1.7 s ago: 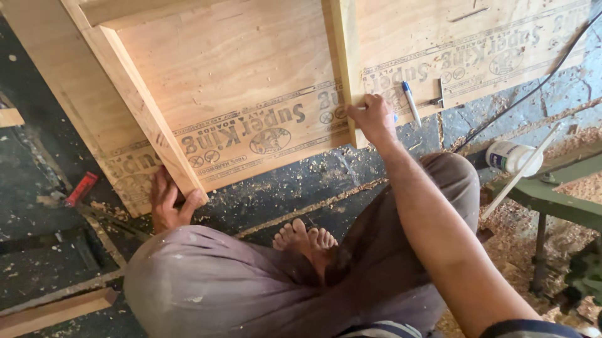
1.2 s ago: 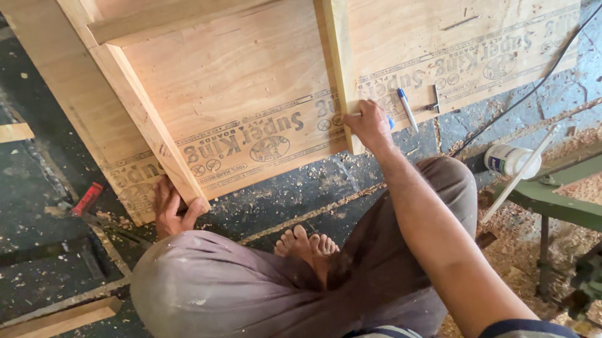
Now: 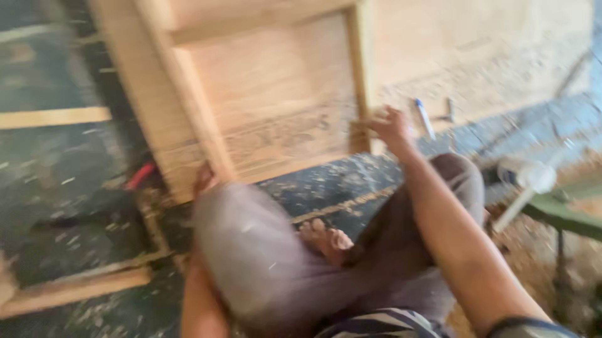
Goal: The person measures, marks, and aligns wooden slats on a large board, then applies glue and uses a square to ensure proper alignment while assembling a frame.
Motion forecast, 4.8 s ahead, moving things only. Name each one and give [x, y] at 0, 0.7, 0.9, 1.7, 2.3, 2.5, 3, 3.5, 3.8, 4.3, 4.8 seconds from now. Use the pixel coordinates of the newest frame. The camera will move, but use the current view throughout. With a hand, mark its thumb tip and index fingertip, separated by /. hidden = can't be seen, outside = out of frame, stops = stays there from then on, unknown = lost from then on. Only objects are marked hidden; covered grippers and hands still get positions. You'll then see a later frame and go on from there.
sliding bevel with red handle: [139, 188] [99, 219] [106, 228] [449, 191] [326, 20] [325, 11] outside outside stops
left hand: [253, 167]/[246, 160] [135, 215]/[127, 221] [130, 218]/[135, 233] [383, 214]/[375, 195] [302, 26]/[296, 8] [302, 15]/outside [307, 11]/outside stops
right hand: [366, 124]/[380, 115] [457, 225]/[457, 217] [454, 226]/[456, 222] [375, 167]/[362, 162] [332, 116]/[335, 103] [329, 119]/[332, 108] [332, 104]/[348, 85] [329, 131]/[345, 95] stops

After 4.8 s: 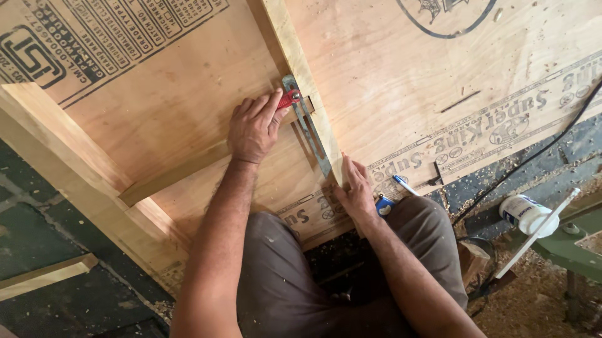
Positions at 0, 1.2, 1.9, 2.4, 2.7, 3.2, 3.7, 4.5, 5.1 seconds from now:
sliding bevel with red handle: [301, 112] [300, 111] [302, 111] [302, 115] [302, 113] [303, 114] [305, 114] [280, 135] [223, 157]
left hand: [288, 109]/[279, 89] [287, 109]/[279, 89] [288, 110]/[280, 90] [290, 113]/[282, 93] [290, 112]/[283, 93] [290, 111]/[283, 94] [291, 112]/[284, 94] [264, 138]/[259, 128] [190, 185]/[177, 183]
right hand: [336, 187]/[346, 153] [338, 188]/[348, 151] [334, 132]/[335, 119] [329, 134]/[334, 115] [330, 133]/[333, 115] [328, 133]/[328, 101] [325, 118]/[328, 99] [328, 119]/[333, 102] [249, 122]/[246, 104]

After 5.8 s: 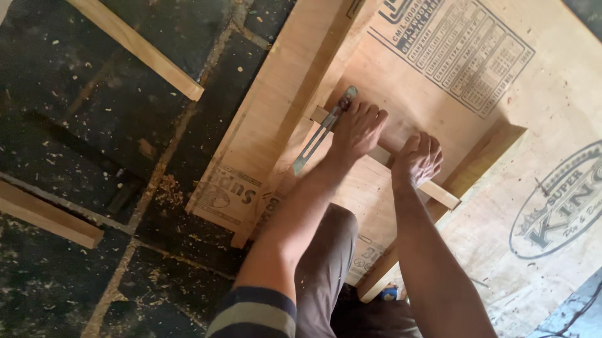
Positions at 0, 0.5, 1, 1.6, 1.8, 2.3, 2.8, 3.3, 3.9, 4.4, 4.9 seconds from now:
left hand: [380, 123]/[378, 119] [380, 124]/[376, 116] [380, 119]/[376, 116] [385, 121]/[379, 98] [384, 120]/[378, 96] [308, 169]/[301, 154] [276, 218]/[270, 180] [273, 216]/[270, 180] [274, 217]/[270, 180] stops
right hand: [414, 137]/[419, 135] [421, 136]/[423, 134] [424, 136]/[424, 135] [399, 125]/[398, 111] [382, 117]/[374, 110] [361, 128]/[366, 114] stops

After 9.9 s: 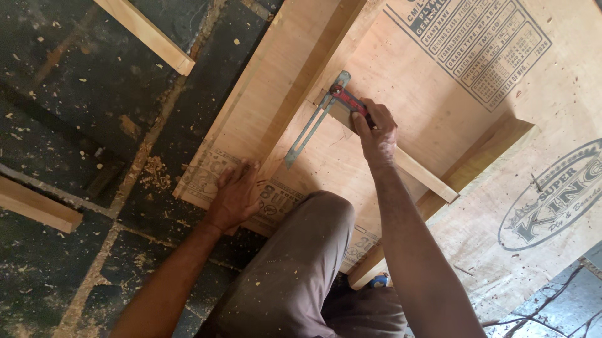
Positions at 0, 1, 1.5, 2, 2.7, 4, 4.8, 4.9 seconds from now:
sliding bevel with red handle: [329, 100] [332, 99] [330, 100] [329, 93] [408, 291] outside [357, 305] [398, 310]
left hand: [259, 204]/[255, 164] [259, 204]/[256, 163] [257, 204]/[255, 164] [259, 197]/[252, 157] [265, 201]/[250, 167] outside outside [270, 332]/[275, 316]
right hand: [356, 115]/[361, 101] [359, 116]/[364, 102] [358, 116]/[363, 101] [358, 111]/[363, 98] [418, 317]/[414, 310] outside outside outside

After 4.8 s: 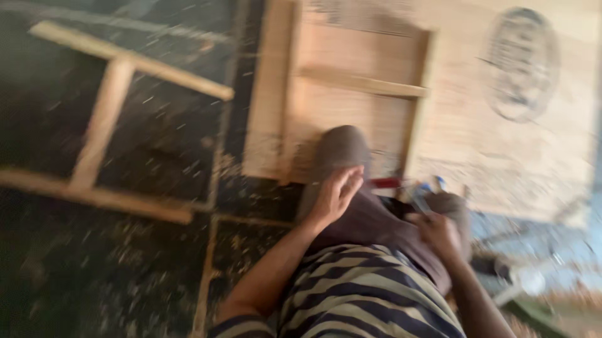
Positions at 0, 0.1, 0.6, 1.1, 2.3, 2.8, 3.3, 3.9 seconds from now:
sliding bevel with red handle: [403, 188] [431, 167] [455, 178] [444, 171] [458, 150] stops
black try square: [179, 164] [179, 164] [179, 164] hidden [390, 88] [398, 90] stops
left hand: [352, 180]/[354, 171] [311, 166]/[309, 157] [200, 181]/[189, 176] [196, 173]/[182, 173] [395, 53]/[396, 51] [403, 63]/[402, 53] stops
right hand: [414, 216]/[412, 217] [430, 203]/[426, 204] [453, 191]/[452, 193] [430, 186]/[438, 178] [407, 127]/[413, 121] [414, 126]/[409, 126] [415, 125]/[408, 125] [394, 148]/[415, 133]

